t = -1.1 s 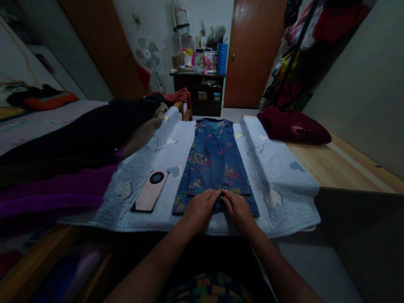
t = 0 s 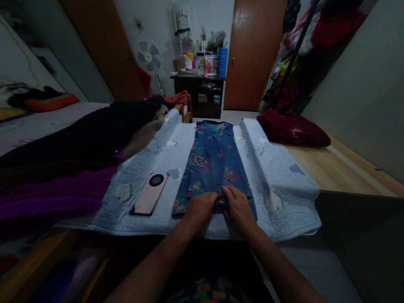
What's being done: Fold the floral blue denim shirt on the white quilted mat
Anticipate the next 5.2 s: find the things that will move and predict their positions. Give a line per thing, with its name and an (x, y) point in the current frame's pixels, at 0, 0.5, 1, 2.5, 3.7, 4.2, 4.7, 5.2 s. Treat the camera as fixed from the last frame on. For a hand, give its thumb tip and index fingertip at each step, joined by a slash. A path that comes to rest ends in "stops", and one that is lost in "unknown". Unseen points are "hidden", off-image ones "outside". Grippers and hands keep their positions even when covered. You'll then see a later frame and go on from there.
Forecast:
floral blue denim shirt: (215, 167) (214, 166) (214, 166) (214, 166) (213, 163) (214, 160) (214, 152) (211, 140)
left hand: (213, 202)/(219, 200) (214, 201)/(220, 195) (208, 208)/(219, 195) (207, 207)/(215, 197) (206, 200)/(207, 201) (213, 178)/(215, 178) (218, 170)/(224, 164) (208, 137)/(219, 149)
right hand: (229, 208)/(222, 189) (229, 199)/(218, 190) (229, 202)/(219, 190) (224, 205)/(212, 193) (218, 202)/(212, 194) (221, 195)/(212, 191) (221, 180)/(216, 182) (221, 154)/(220, 159)

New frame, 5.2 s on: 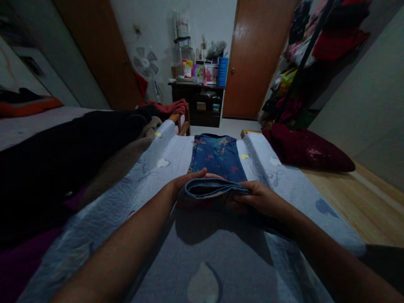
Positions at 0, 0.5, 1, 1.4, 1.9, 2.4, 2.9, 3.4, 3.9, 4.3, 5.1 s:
floral blue denim shirt: (217, 173) (220, 177) (221, 183) (220, 184) (221, 182) (226, 165) (218, 154) (217, 156) stops
left hand: (212, 170)/(225, 182) (213, 216)/(209, 175) (225, 226)/(224, 212) (223, 226)/(225, 209) (213, 225)/(214, 205) (218, 156)/(215, 147) (214, 135)/(211, 129) (211, 135)/(208, 134) (204, 140)/(203, 139) (201, 136)/(194, 133) (216, 153)/(211, 146)
right hand: (232, 198)/(229, 201) (230, 196)/(227, 196) (245, 215)/(236, 194) (265, 249)/(256, 211) (247, 225)/(241, 215) (243, 154)/(245, 154) (231, 134)/(232, 133) unknown

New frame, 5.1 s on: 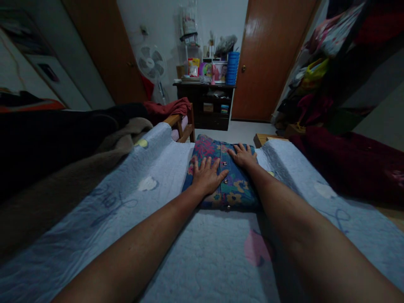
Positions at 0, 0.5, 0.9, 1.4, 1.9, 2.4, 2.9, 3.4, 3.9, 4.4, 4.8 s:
floral blue denim shirt: (225, 173) (226, 172) (225, 172) (227, 173) (236, 188) outside outside outside outside outside outside
left hand: (226, 171)/(218, 159) (201, 172)/(193, 159) (202, 169)/(202, 170) (203, 171)/(204, 156) (197, 185)/(200, 153) outside/(162, 242) outside outside outside outside outside
right hand: (229, 150)/(234, 145) (247, 164)/(254, 159) (247, 164)/(247, 165) (249, 167)/(247, 156) (268, 181)/(263, 161) outside/(291, 244) outside outside outside/(230, 294) (233, 264)/(237, 228) (237, 228)/(242, 215)

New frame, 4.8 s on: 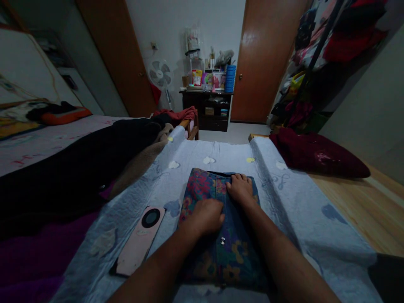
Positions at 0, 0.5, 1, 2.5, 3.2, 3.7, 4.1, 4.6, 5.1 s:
left hand: (222, 214)/(221, 213) (218, 182)/(219, 175) (217, 184)/(219, 180) (214, 186)/(216, 182) (213, 186)/(212, 180) (209, 176)/(209, 175) (209, 175)/(207, 175) (205, 176)/(198, 164) (194, 192)/(183, 179)
right hand: (227, 182)/(231, 178) (224, 182)/(223, 178) (225, 183)/(225, 180) (240, 185)/(235, 183) (244, 191)/(237, 184) (247, 178)/(241, 176) (246, 176)/(242, 175) (244, 178)/(246, 171) (249, 195)/(257, 185)

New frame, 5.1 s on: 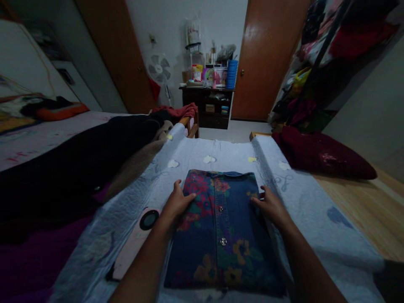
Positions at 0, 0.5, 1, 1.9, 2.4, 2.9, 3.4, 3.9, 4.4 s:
left hand: (194, 193)/(183, 179) (192, 220)/(186, 210) (200, 220)/(198, 211) (199, 209)/(200, 195) (198, 196)/(198, 195) (200, 196)/(200, 187) (200, 192)/(200, 188) (219, 205)/(217, 187) (217, 198)/(215, 187)
right hand: (251, 196)/(259, 186) (250, 221)/(251, 208) (243, 227)/(242, 207) (249, 211)/(250, 200) (247, 195)/(247, 196) (248, 191)/(248, 187) stops

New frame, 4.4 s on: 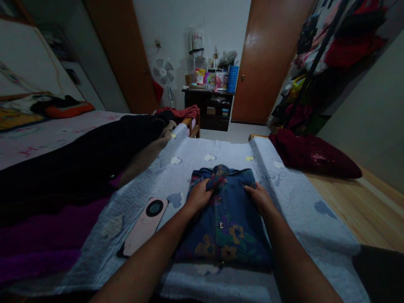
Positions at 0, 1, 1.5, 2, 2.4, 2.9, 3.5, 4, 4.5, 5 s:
left hand: (216, 190)/(214, 180) (195, 180)/(193, 173) (230, 204)/(225, 187) unknown
right hand: (243, 187)/(243, 184) (245, 184)/(247, 179) (226, 181)/(224, 175) (224, 177)/(226, 169) (227, 175)/(229, 166) (225, 178)/(227, 171) (230, 172)/(235, 167) (226, 184)/(233, 175) (232, 177)/(237, 169) (225, 191)/(227, 179)

